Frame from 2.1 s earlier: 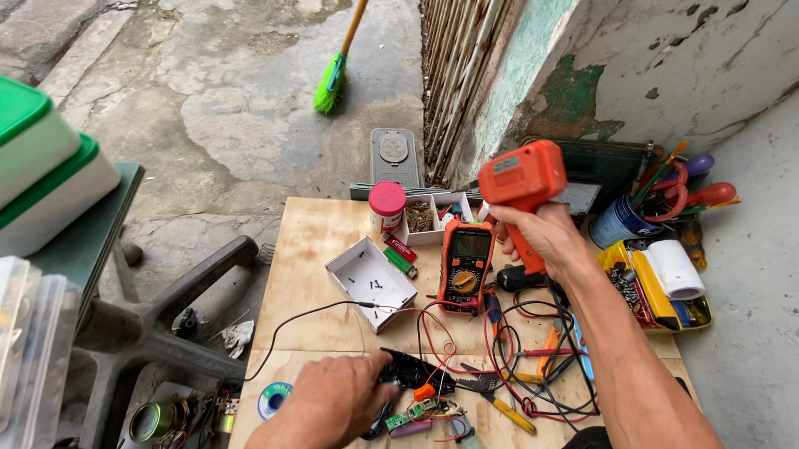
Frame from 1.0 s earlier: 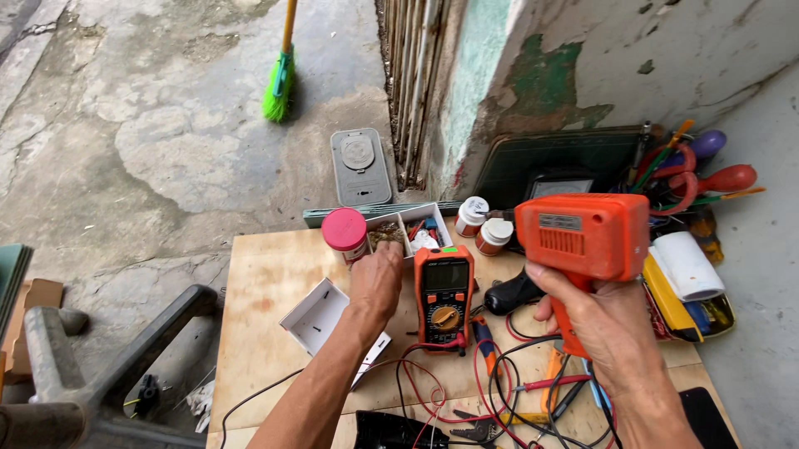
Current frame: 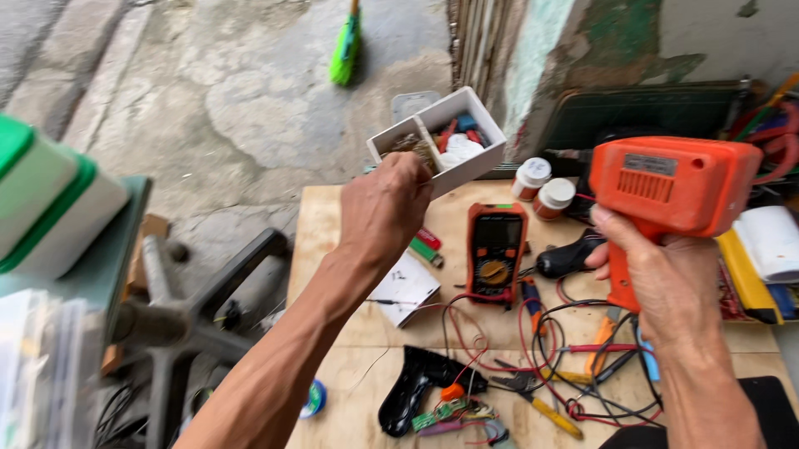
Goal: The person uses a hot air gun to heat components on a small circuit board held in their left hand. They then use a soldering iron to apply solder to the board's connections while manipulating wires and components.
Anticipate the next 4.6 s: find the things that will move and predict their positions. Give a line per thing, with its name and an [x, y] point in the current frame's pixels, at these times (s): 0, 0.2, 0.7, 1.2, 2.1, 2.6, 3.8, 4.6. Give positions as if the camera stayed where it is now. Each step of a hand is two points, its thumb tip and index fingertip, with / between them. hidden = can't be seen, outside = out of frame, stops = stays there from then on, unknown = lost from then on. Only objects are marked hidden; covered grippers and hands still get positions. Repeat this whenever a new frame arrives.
orange soldering gun: [668, 193] [645, 207] [528, 252] [369, 306] [348, 307] [343, 308] [610, 301] [715, 360]
white two-compartment box: [438, 143] [318, 210] [309, 278] [330, 305] stops
left hand: [421, 184]/[419, 184] [328, 252]/[321, 253] [333, 305]/[328, 309] [292, 359]/[295, 354] [327, 396]/[326, 374] [320, 384]/[323, 372] [385, 360]/[374, 357] [390, 350]/[374, 356]
right hand: [595, 209]/[608, 201] [575, 226]/[585, 219] [479, 288]/[495, 302] [361, 353]/[392, 367] [341, 349]/[378, 353] [332, 347]/[370, 351] [540, 321]/[548, 317] [630, 375]/[638, 356]

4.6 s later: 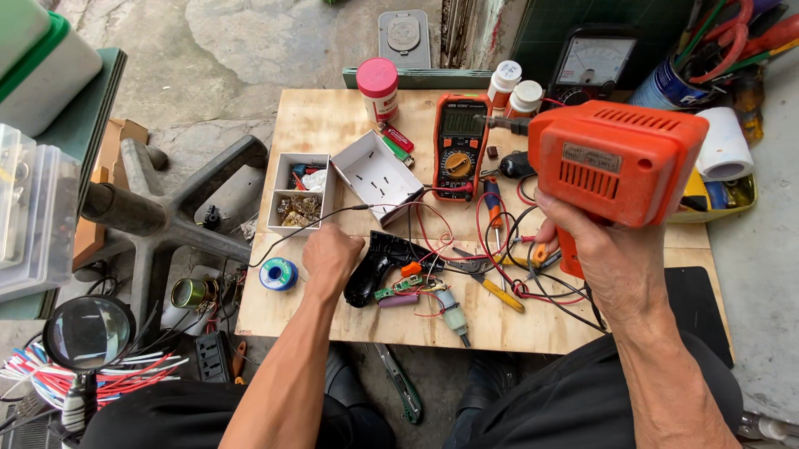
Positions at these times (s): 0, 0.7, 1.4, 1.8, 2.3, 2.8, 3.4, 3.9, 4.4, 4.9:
orange soldering gun: [612, 170] [415, 297] [399, 290] [400, 290] [400, 291] [398, 293] [398, 292] [488, 277] [625, 276] [602, 273]
left hand: [356, 241]/[341, 248] [307, 295]/[315, 293] [298, 298]/[303, 299] [299, 298]/[304, 299] [299, 298]/[305, 299] [300, 298]/[305, 298] [298, 296]/[305, 298] [302, 281]/[289, 262] [367, 331]/[374, 319] [420, 321]/[424, 317]
right hand: [543, 194]/[553, 180] [382, 320]/[382, 315] [367, 314]/[369, 316] [368, 314]/[372, 318] [368, 316]/[372, 323] [368, 316]/[370, 319] [367, 317]/[371, 324] [443, 295]/[448, 291] [558, 277]/[566, 264] [540, 280]/[541, 265]

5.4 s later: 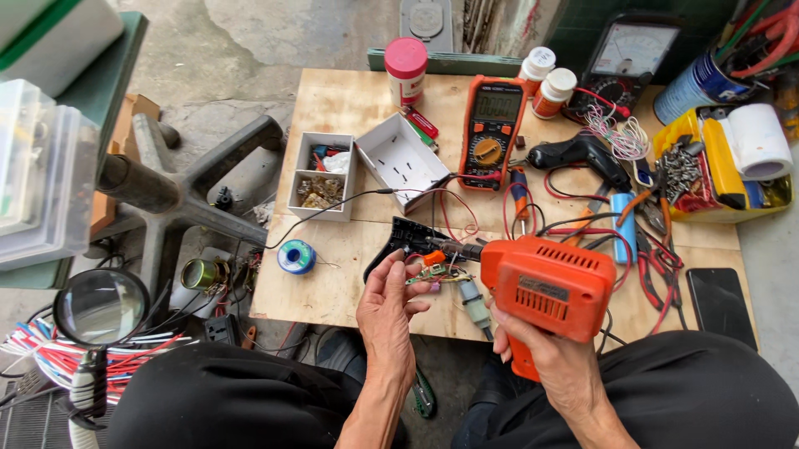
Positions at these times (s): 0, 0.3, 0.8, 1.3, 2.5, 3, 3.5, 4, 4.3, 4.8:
orange soldering gun: [547, 292] [511, 290] [502, 292] [502, 293] [501, 292] [559, 281] [607, 280] [596, 280] [585, 280] [564, 289]
left hand: [397, 264]/[401, 253] [393, 265]/[395, 265] [389, 269]/[394, 263] [390, 271]/[396, 267] [392, 274]/[398, 270] [385, 276]/[390, 272] [372, 268]/[372, 262] [413, 283]/[415, 279] [400, 281]/[399, 278] [414, 282]/[413, 283]
right hand: [497, 309]/[490, 315] [468, 314]/[468, 333] [462, 315]/[459, 328] [461, 315]/[462, 331] [459, 313]/[464, 331] [506, 291]/[508, 275] [548, 281]/[555, 267] [538, 282]/[542, 275] [528, 287]/[530, 275] [516, 298]/[508, 295]

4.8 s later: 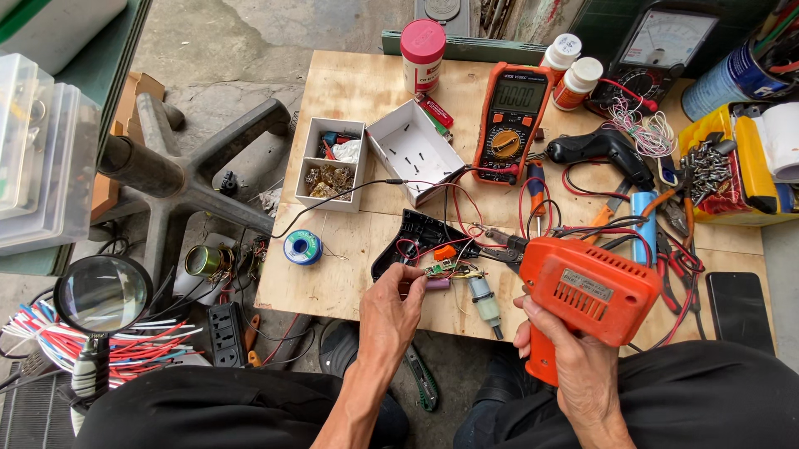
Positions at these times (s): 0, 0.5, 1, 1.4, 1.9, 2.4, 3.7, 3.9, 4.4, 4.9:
orange soldering gun: [584, 294] [583, 300] [579, 300] [570, 305] [581, 307] [578, 314] [524, 336] stops
left hand: [423, 279]/[423, 280] [419, 270]/[422, 270] [401, 263]/[387, 254] [426, 256]/[411, 253] [414, 287]/[417, 283] [431, 257]/[430, 255] [428, 273]/[428, 276] stops
right hand: [532, 302]/[522, 298] [529, 307]/[517, 306] [524, 308]/[514, 307] [519, 316]/[508, 314] [528, 311]/[516, 310] [525, 318]/[515, 319] [481, 343]/[481, 359] stops

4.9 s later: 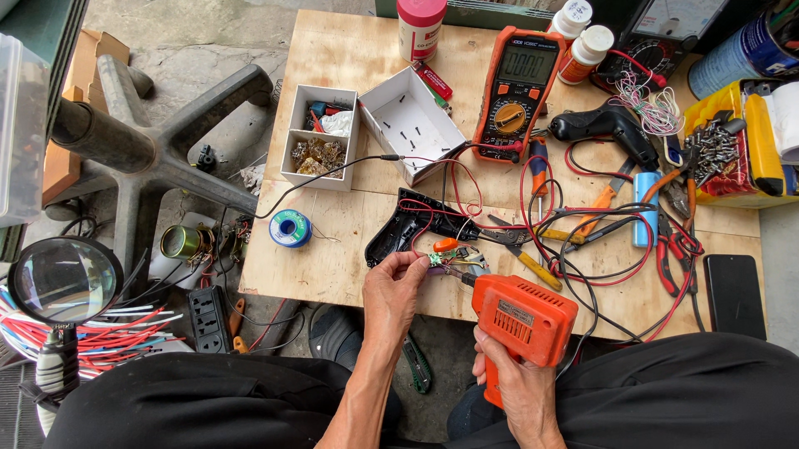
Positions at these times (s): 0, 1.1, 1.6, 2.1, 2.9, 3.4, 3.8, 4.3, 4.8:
orange soldering gun: [522, 324] [521, 325] [520, 325] [520, 325] [520, 323] [520, 323] [534, 325] [541, 326] [551, 326]
right hand: [480, 330]/[479, 340] [480, 331]/[478, 339] [478, 331]/[477, 342] [479, 330]/[476, 343] [479, 330]/[476, 341] [478, 328]/[477, 343] [488, 327]/[484, 338] [493, 329]/[489, 330] [498, 327]/[496, 330]

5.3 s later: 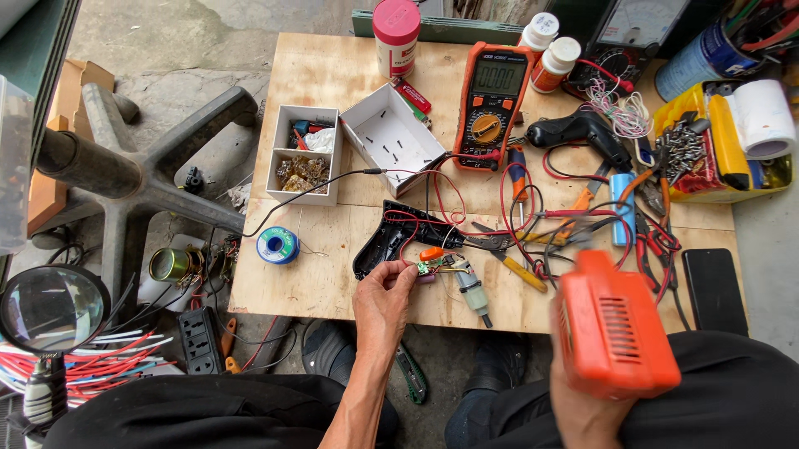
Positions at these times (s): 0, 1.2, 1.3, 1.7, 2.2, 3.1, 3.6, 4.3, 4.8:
orange soldering gun: [614, 331] [624, 269] [620, 266] [621, 255] stops
small green circuit board with wires and battery: [428, 266] [431, 264] [429, 265] [428, 265] [422, 267] [418, 266] [411, 267] [416, 266] [419, 264]
left hand: [413, 267]/[416, 272] [414, 265]/[416, 270] [413, 265]/[416, 269] [409, 263]/[414, 273] [386, 259]/[408, 263] [398, 282]/[397, 260] [390, 294]/[389, 284] [393, 279]/[399, 286] [410, 284]/[398, 263]
right hand: [567, 294]/[593, 287] [631, 294]/[649, 270] [628, 292]/[651, 266] [653, 296]/[681, 264] [520, 219]/[508, 216] [498, 211]/[494, 215] [494, 227]/[491, 230] [469, 301]/[485, 300] [473, 300]/[485, 290]

